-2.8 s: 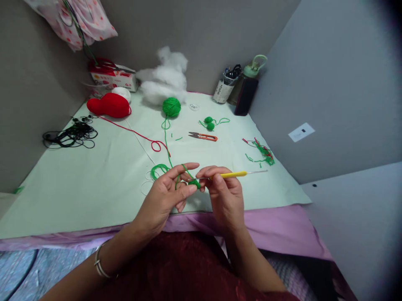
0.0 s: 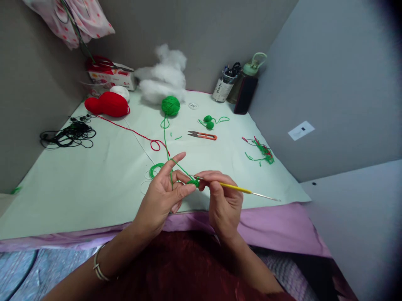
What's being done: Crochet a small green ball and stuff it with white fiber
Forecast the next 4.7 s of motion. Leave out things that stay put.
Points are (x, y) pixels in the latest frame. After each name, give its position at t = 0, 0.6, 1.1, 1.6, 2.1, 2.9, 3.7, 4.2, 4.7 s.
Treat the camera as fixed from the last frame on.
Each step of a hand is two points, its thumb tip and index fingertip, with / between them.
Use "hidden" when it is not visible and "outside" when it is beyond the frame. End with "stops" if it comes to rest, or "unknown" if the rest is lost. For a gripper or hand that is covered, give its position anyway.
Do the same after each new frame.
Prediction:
yellow-handled crochet hook: (234, 187) (234, 180) (240, 178) (243, 180) (239, 175) (236, 193) (233, 173) (235, 169) (243, 165)
small green crochet piece: (195, 183) (194, 182) (193, 183) (193, 182) (194, 182) (191, 181) (194, 181) (211, 188) (214, 179)
loose green yarn strand: (156, 170) (156, 170) (156, 170) (156, 170) (156, 170) (156, 170) (156, 170) (168, 179) (107, 133)
left hand: (199, 187)/(184, 154) (197, 182)/(179, 150) (194, 187)/(181, 150) (195, 187)/(183, 150) (196, 179)/(186, 153) (193, 182)/(186, 154) (198, 181)/(187, 153) (180, 169)/(181, 162) (167, 151)/(177, 146)
right hand: (210, 180)/(202, 180) (216, 176)/(209, 178) (222, 177)/(211, 181) (220, 179)/(209, 181) (220, 173)/(210, 177) (208, 187)/(197, 188) (216, 171)/(205, 173) (228, 171)/(218, 179) (231, 164)/(222, 171)

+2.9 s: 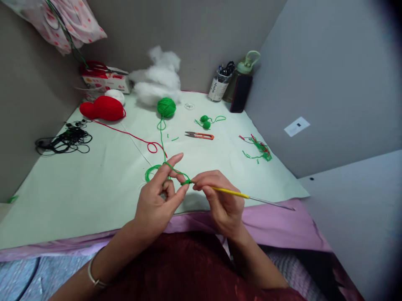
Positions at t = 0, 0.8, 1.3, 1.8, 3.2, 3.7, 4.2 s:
yellow-handled crochet hook: (231, 192) (228, 172) (229, 169) (238, 164) (246, 179) (255, 191) (255, 200)
small green crochet piece: (187, 182) (189, 182) (206, 189) (209, 179) (208, 180) (204, 179) (202, 176)
loose green yarn strand: (153, 172) (153, 172) (163, 182) (99, 140) (123, 157) stops
left hand: (189, 183)/(181, 155) (193, 182)/(182, 154) (176, 171)/(176, 164) (159, 153)/(170, 148) (210, 177)/(209, 165) (206, 175)/(204, 163) (204, 174)/(201, 160)
right hand: (203, 187)/(192, 189) (211, 171)/(200, 174) (222, 170)/(214, 179) (225, 163)/(218, 170) (223, 176)/(216, 176) (227, 182)/(219, 179) (226, 188)/(218, 184)

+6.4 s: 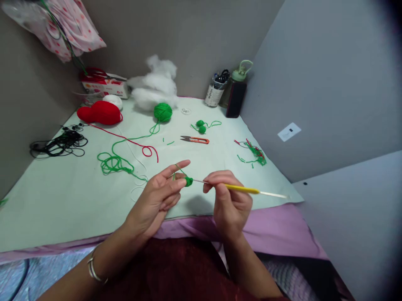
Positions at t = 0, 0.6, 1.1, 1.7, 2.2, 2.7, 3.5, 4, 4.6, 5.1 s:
yellow-handled crochet hook: (241, 189) (238, 187) (230, 178) (221, 215) (233, 185) (228, 184) (229, 187) (234, 184) (221, 184) (221, 181)
left hand: (194, 180)/(192, 162) (192, 179)/(194, 168) (194, 184)/(194, 170) (195, 187)/(192, 169) (192, 179)/(191, 165) (197, 185)/(198, 173) (197, 187)/(196, 171) (191, 180)/(190, 166) stops
right hand: (214, 183)/(204, 183) (210, 182)/(202, 180) (215, 176)/(206, 179) (197, 196)/(188, 190) (212, 179)/(203, 181) (208, 180)/(200, 181) (207, 182)/(198, 182) (208, 181)/(198, 180) (198, 179)/(192, 178) (203, 177)/(196, 177)

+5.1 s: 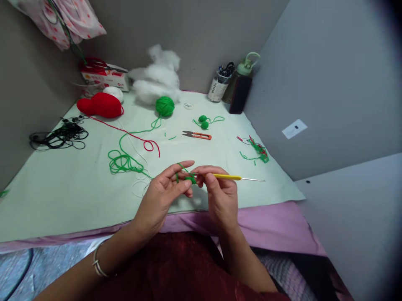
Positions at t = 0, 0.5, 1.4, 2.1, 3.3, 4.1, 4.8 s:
yellow-handled crochet hook: (226, 176) (233, 172) (233, 210) (238, 184) (231, 173) (209, 220) (240, 189)
right hand: (207, 172)/(200, 172) (215, 172)/(205, 176) (206, 192)/(196, 190) (213, 180)/(203, 180) (216, 171)/(207, 175) (198, 190)/(189, 185) (210, 180)/(202, 177)

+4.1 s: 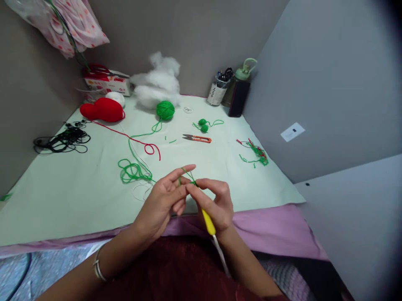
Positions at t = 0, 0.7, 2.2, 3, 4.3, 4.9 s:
yellow-handled crochet hook: (209, 222) (239, 192) (217, 204) (235, 181) (230, 181) (236, 188)
small green crochet piece: (193, 184) (187, 179) (189, 183) (191, 186) (193, 184) (188, 185)
loose green yarn strand: (134, 172) (134, 172) (134, 172) (134, 172) (149, 181) (150, 175)
right hand: (198, 193)/(190, 188) (210, 183)/(202, 181) (197, 187)/(188, 182) (215, 180)/(204, 182) (211, 178)/(201, 178) (213, 184)/(201, 183)

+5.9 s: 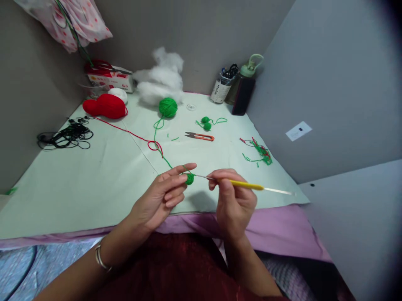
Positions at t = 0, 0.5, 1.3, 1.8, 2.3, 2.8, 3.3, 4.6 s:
yellow-handled crochet hook: (245, 185) (236, 174) (239, 181) (243, 186) (239, 176) (213, 223) (218, 211) (240, 185)
small green crochet piece: (189, 178) (194, 184) (193, 181) (189, 176) (194, 185) (195, 182) hidden (191, 182)
left hand: (194, 178)/(198, 167) (198, 182)/(199, 171) (196, 179)/(198, 165) (193, 176)/(196, 165) (197, 182)/(199, 169) (199, 184)/(197, 165) (200, 180)/(198, 166) (195, 178)/(192, 177)
right hand: (217, 179)/(206, 178) (218, 175)/(207, 178) (215, 179)/(205, 179) (214, 180)/(205, 178) (220, 175)/(208, 179) (199, 192)/(191, 185) (200, 188)/(191, 182) (216, 179)/(207, 180)

